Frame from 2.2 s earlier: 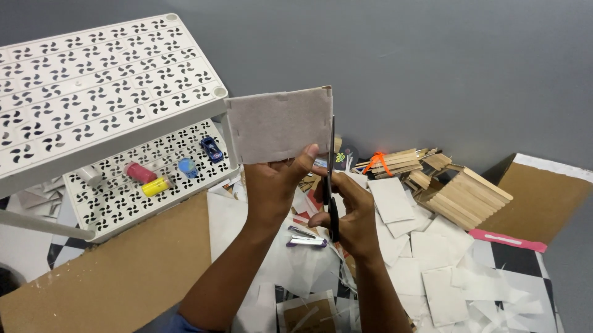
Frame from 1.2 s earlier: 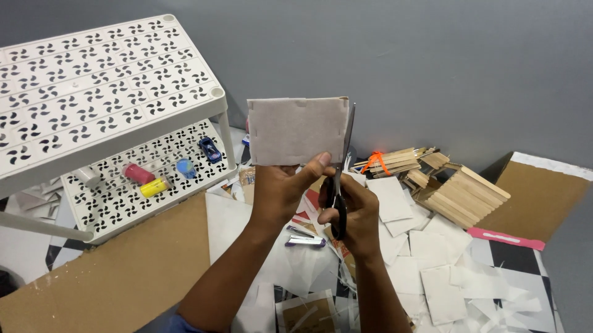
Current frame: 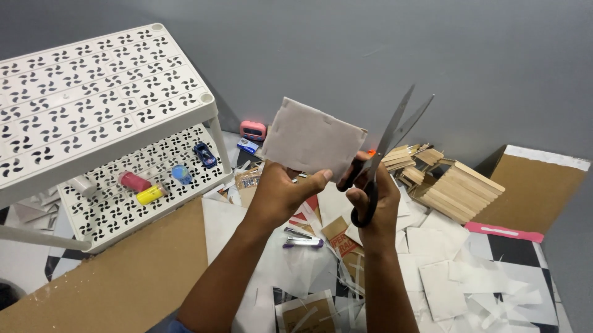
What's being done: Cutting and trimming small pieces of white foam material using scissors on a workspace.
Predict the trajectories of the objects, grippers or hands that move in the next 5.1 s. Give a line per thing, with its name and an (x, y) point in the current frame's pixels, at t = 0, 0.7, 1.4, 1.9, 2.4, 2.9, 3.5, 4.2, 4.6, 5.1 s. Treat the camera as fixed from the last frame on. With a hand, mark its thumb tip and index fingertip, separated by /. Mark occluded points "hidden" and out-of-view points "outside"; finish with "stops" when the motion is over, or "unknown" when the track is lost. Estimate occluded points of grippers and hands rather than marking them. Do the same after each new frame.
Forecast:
white-covered card with blue back: (313, 141) (331, 168) (266, 172) (265, 176) (269, 176) (273, 183) (265, 169) (297, 200) (305, 210) (308, 216)
black-handled scissors: (378, 159) (395, 161) (342, 157) (339, 185) (335, 237) (352, 239) stops
purple and silver stapler: (302, 240) (302, 240) (302, 240) (302, 240) (302, 240) (299, 240) (289, 247) (294, 256) stops
left hand: (336, 174)/(323, 153) (302, 178)/(302, 156) (257, 189)/(261, 182) (263, 186)/(258, 182) (267, 189)/(258, 179) (275, 197)/(264, 183) (255, 187)/(259, 186) (294, 221)/(291, 204) (300, 222)/(298, 224) (297, 229)/(296, 230)
right hand: (349, 190)/(358, 153) (356, 184)/(366, 159) (344, 186)/(354, 145) (353, 221)/(355, 190) (356, 259)/(354, 236) (300, 249)/(298, 228) (281, 255)/(280, 231) (301, 234)/(310, 212) (322, 223)/(330, 212) (332, 217)/(328, 221)

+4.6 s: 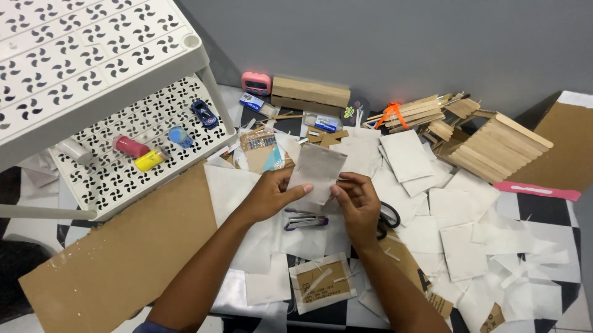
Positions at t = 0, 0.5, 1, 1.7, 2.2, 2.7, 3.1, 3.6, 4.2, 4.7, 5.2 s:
white-covered card with blue back: (316, 173) (319, 179) (314, 174) (310, 168) (282, 153) (278, 152) (277, 153) (276, 154) (280, 156) (281, 159) (288, 164)
black-handled scissors: (384, 213) (384, 213) (384, 213) (384, 213) (357, 201) (362, 193) (328, 200) stops
left hand: (311, 187)/(309, 188) (308, 194)/(307, 194) (310, 185)/(306, 187) (308, 181)/(305, 182) (293, 172)/(289, 156) (289, 175)/(289, 159) (283, 170)/(283, 158) (290, 174)/(291, 164) (294, 176)/(295, 168) (302, 178)/(301, 171) (309, 184)/(306, 177)
right hand: (335, 187)/(344, 174) (347, 180)/(342, 184) (335, 187)/(334, 186) (352, 181)/(349, 184) (367, 221)/(372, 194) (379, 214)/(371, 188) (327, 224)/(327, 189) (315, 232)/(323, 192) (316, 231)/(325, 190) (315, 226)/(325, 193) (314, 227)/(327, 192)

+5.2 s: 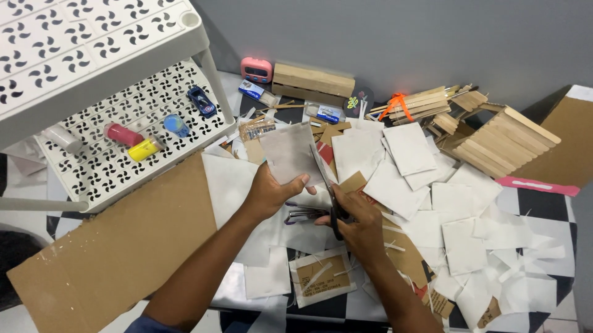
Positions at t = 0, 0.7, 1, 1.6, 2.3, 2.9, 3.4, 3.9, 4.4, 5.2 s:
white-covered card with blue back: (291, 156) (301, 165) (302, 166) (307, 172) (312, 176) (316, 181) (291, 149) (280, 141) (292, 145) (324, 170)
black-handled scissors: (330, 193) (332, 190) (333, 190) (336, 190) (339, 186) (345, 184) (372, 170) (369, 180) (354, 191) (342, 196)
purple and silver stapler: (305, 215) (305, 215) (305, 215) (305, 215) (305, 215) (305, 215) (305, 215) (305, 215) (305, 215) (337, 231)
left hand: (312, 178)/(309, 169) (318, 187)/(317, 179) (320, 190)/(318, 178) (323, 198)/(319, 184) (325, 200)/(323, 189) (320, 202)/(318, 192) (298, 167)/(295, 161) (286, 153)/(285, 151) (294, 156)/(290, 151) (321, 192)/(316, 162)
right hand: (316, 221)/(330, 185) (315, 219)/(332, 182) (314, 218)/(332, 182) (315, 216)/(334, 180) (316, 214)/(339, 177) (318, 211)/(343, 173) (357, 192)/(384, 157) (370, 200)/(378, 178) (363, 213)/(363, 188) (329, 241)/(335, 208)

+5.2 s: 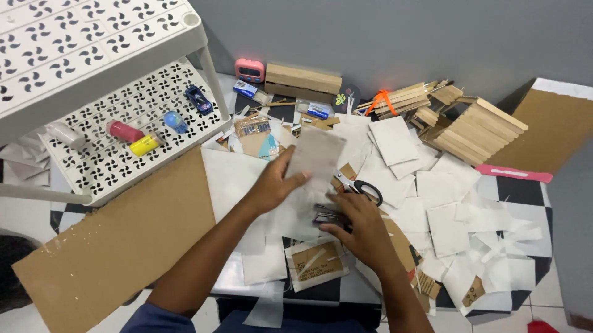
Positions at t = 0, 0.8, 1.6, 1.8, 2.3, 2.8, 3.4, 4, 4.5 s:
white-covered card with blue back: (316, 158) (358, 204) (355, 207) (358, 205) hidden hidden hidden (379, 221) (394, 228)
large white foam sheet: (255, 199) (257, 189) (218, 182) (227, 184) (274, 207) (318, 232) (326, 250) (276, 217) (286, 210)
left hand: (313, 178)/(309, 152) (290, 213)/(302, 194) (248, 210)/(252, 186) (252, 216)/(255, 190) (305, 245)/(318, 240) (291, 237)/(304, 244) (199, 215)/(207, 203) (95, 275)/(103, 212) (299, 199)/(309, 173)
right hand: (323, 226)/(328, 196) (357, 216)/(362, 206) (355, 220)/(406, 200) (360, 220)/(371, 199) (324, 295)/(330, 240) (371, 257)/(368, 241) (401, 257)/(396, 234) (363, 236)/(377, 231) (412, 222)/(391, 201)

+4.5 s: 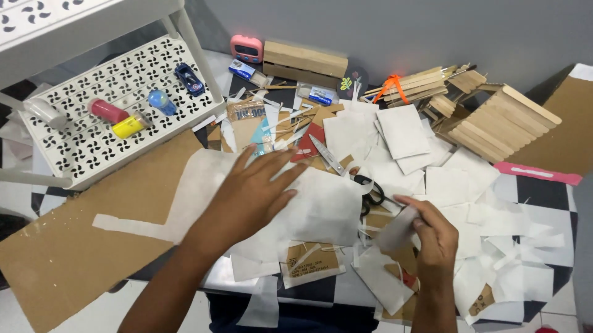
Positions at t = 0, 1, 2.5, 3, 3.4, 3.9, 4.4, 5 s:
white-covered card with blue back: (398, 229) (405, 221) (435, 188) (411, 196) (453, 184) (469, 185) (468, 191) (450, 202)
large white foam sheet: (273, 205) (261, 202) (338, 180) (330, 182) (347, 176) (351, 169) (292, 168) (249, 184)
narrow white foam strip: hidden (421, 149) hidden hidden hidden hidden (395, 139) (395, 139)
left hand: (293, 193)/(305, 165) (317, 173)/(318, 167) (294, 159)/(287, 143) (293, 153)/(269, 155) (295, 163)/(283, 158) (281, 136)/(287, 134) (223, 131)/(229, 122) (173, 146)/(156, 126)
right hand: (419, 224)/(397, 200) (419, 174)/(406, 183) (458, 179)/(464, 168) (417, 194)/(432, 177) (460, 187)/(483, 188) (478, 191)/(500, 193) (478, 198)/(499, 203) (461, 207)/(479, 205)

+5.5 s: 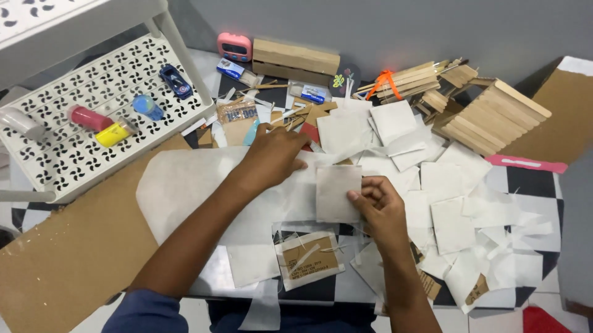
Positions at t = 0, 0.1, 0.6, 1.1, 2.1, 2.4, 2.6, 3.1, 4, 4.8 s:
white-covered card with blue back: (338, 193) (334, 188) (321, 185) (322, 172) (301, 182) stops
large white foam sheet: (236, 194) (237, 191) (235, 192) (237, 197) (225, 193) (224, 194) (224, 193) (223, 194) stops
left hand: (301, 166)/(306, 145) (305, 157)/(311, 146) (314, 147)/(322, 158) (311, 143)/(317, 154) (302, 167)/(308, 152) (303, 172)/(312, 152) (298, 174)/(309, 154) (298, 176)/(307, 149) (297, 177)/(311, 147) (304, 174)/(315, 152)
right hand: (351, 193)/(357, 182) (346, 192)/(356, 189) (332, 187)/(337, 186) (307, 188)/(319, 193) (313, 199)/(326, 171) (307, 202)/(321, 170) (305, 201)/(319, 172) (314, 189)/(319, 175) stops

